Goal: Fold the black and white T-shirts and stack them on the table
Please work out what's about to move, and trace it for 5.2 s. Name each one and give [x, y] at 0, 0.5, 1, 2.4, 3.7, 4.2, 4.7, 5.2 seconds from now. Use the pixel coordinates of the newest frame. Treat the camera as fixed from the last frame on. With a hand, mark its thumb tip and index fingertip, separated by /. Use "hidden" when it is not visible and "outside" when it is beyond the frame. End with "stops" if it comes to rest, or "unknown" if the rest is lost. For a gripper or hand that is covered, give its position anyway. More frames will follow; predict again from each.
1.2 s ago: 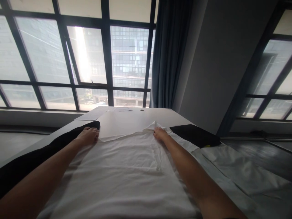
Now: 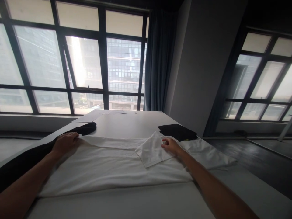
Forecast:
right hand: [162, 146]/[162, 142] [170, 142]/[170, 142] [169, 139]/[168, 138] [167, 140]/[162, 132] [171, 136]/[166, 133] [174, 155]/[173, 154] [165, 143]/[166, 139] [166, 141]/[165, 139]

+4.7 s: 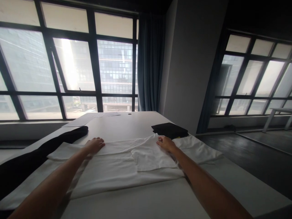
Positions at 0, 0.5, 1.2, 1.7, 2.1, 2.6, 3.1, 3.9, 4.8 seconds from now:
white T-shirt: [114, 167] [113, 166] [102, 162] [99, 160] [105, 152] [111, 153] [124, 154] [129, 154] [127, 157]
left hand: [105, 143]/[104, 143] [92, 142]/[89, 143] [66, 146]/[63, 147] [59, 150]/[59, 151] [62, 160]/[58, 160] [78, 175]/[73, 174] [111, 167]/[112, 164] [124, 158]/[126, 156] [109, 196]/[112, 197]
right hand: [156, 142]/[158, 138] [158, 140]/[157, 138] [137, 136]/[140, 132] unknown

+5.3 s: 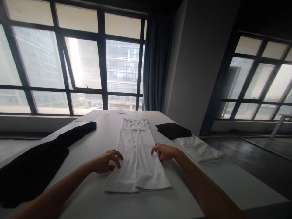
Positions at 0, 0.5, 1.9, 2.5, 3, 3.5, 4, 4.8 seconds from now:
left hand: [115, 169]/[120, 169] [118, 151]/[119, 153] [117, 165]/[121, 155] [119, 145]/[117, 136] [122, 151]/[122, 146] [118, 149]/[121, 146] [122, 140]/[122, 137] [132, 155]/[130, 147]
right hand: [161, 162]/[152, 156] [153, 150]/[156, 154] [159, 163]/[155, 159] [153, 137]/[152, 134] [153, 148]/[152, 142] [152, 145]/[149, 142] [152, 149]/[150, 144] [139, 153]/[139, 145]

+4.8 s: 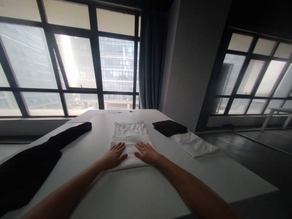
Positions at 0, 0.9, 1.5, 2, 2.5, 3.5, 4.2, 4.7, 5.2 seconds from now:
left hand: [128, 154]/[127, 145] [117, 143]/[114, 140] [115, 140]/[113, 139] [126, 149]/[126, 142] unknown

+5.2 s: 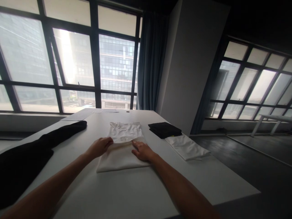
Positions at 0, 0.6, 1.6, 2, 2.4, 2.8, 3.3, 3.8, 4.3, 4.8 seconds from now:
white T-shirt: [124, 148] [126, 148] [122, 157] [121, 152] [119, 146] [120, 150] [116, 150] stops
left hand: [114, 142]/[113, 145] [109, 151]/[111, 145] [99, 156]/[101, 151] [104, 149]/[102, 142] [99, 143]/[102, 136] [109, 149]/[110, 143] [97, 145]/[97, 141] [96, 144]/[98, 141] [101, 139]/[100, 140] [98, 142]/[100, 143]
right hand: [132, 151]/[132, 141] [144, 149]/[141, 144] [148, 146]/[146, 146] [138, 146]/[139, 138] [137, 141]/[135, 135] [139, 146]/[138, 142] [127, 152]/[128, 146] stops

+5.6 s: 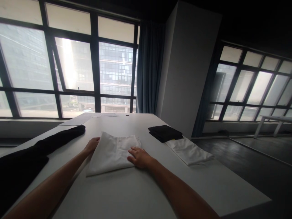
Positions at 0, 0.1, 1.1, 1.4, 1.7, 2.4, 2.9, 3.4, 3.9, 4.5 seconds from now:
white T-shirt: [115, 154] [115, 155] [113, 170] [113, 173] [114, 174] [114, 176] [114, 175] stops
right hand: [127, 158]/[128, 151] [127, 158]/[128, 151] [129, 165]/[129, 164] [140, 147]/[141, 152] [135, 150]/[138, 152] [134, 147]/[136, 150] [132, 145]/[134, 149] [135, 146]/[136, 148] [135, 149]/[134, 145] [133, 150]/[133, 146]

